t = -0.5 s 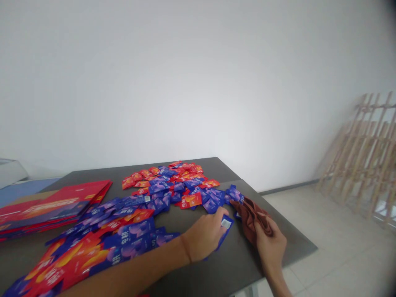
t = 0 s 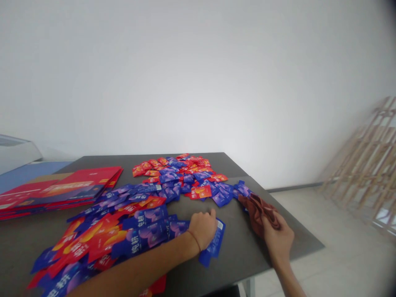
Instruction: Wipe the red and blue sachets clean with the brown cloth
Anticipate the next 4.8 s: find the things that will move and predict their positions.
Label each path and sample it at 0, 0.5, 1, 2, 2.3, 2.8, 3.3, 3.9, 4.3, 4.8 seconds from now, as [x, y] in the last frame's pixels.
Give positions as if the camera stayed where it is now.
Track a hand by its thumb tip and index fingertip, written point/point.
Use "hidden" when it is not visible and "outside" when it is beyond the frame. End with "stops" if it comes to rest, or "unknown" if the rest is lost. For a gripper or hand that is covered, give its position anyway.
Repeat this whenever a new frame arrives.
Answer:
brown cloth: [259, 212] [258, 212] [256, 214] [211, 233] [218, 215] [209, 232] [220, 211] [245, 217] stops
blue sachet: [214, 238] [213, 238] [213, 238] [208, 258] [211, 242] [208, 258] [212, 239] [212, 238] [214, 237] [218, 238]
left hand: [214, 219]/[212, 216] outside/[220, 288] outside/[213, 275] outside/[213, 277] outside/[213, 275] outside/[213, 276] outside/[212, 275] [210, 294]/[223, 256] [209, 277]/[219, 247] [212, 284]/[219, 240]
right hand: [262, 214]/[266, 210] [261, 215]/[264, 210] [260, 216]/[262, 210] [220, 253]/[209, 243] [221, 230]/[215, 224] [219, 250]/[208, 239] [226, 225]/[218, 218] [255, 224]/[254, 216] stops

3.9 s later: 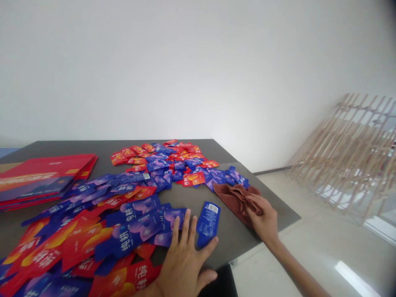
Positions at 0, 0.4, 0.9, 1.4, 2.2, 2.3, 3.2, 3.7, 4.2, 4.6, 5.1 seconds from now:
brown cloth: [237, 200] [238, 200] [237, 200] [237, 200] [239, 200] [244, 200] [226, 207] [208, 232] [217, 214] [225, 205] [244, 195]
blue sachet: [208, 223] [210, 222] [215, 223] [213, 230] [217, 235] [217, 234] [216, 236] [215, 240] [213, 243] [216, 237] [216, 235]
left hand: [208, 274]/[220, 239] [206, 259]/[214, 230] [210, 265]/[216, 225] [212, 270]/[224, 253] [210, 286]/[213, 265] [211, 288]/[214, 266] [212, 289]/[214, 266] [212, 290]/[213, 270] [212, 287]/[214, 266] stops
right hand: [247, 206]/[245, 199] [247, 205]/[246, 199] [246, 206]/[245, 199] [245, 207]/[244, 199] [249, 206]/[248, 199] [251, 207]/[250, 199] [231, 219]/[224, 213] [220, 253]/[207, 241] [223, 232]/[215, 222] [230, 216]/[224, 210] [252, 199]/[251, 193]

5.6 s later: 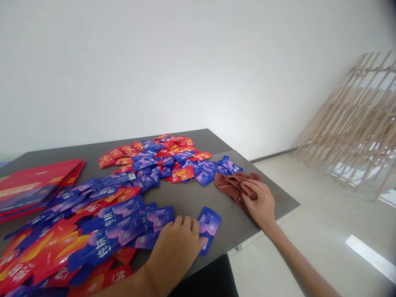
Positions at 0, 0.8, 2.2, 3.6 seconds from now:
blue sachet: [207, 228] [210, 223] [97, 196] [87, 188]
left hand: [199, 239]/[194, 229] [206, 243]/[196, 227] [89, 207]/[91, 194] [86, 193]/[81, 197]

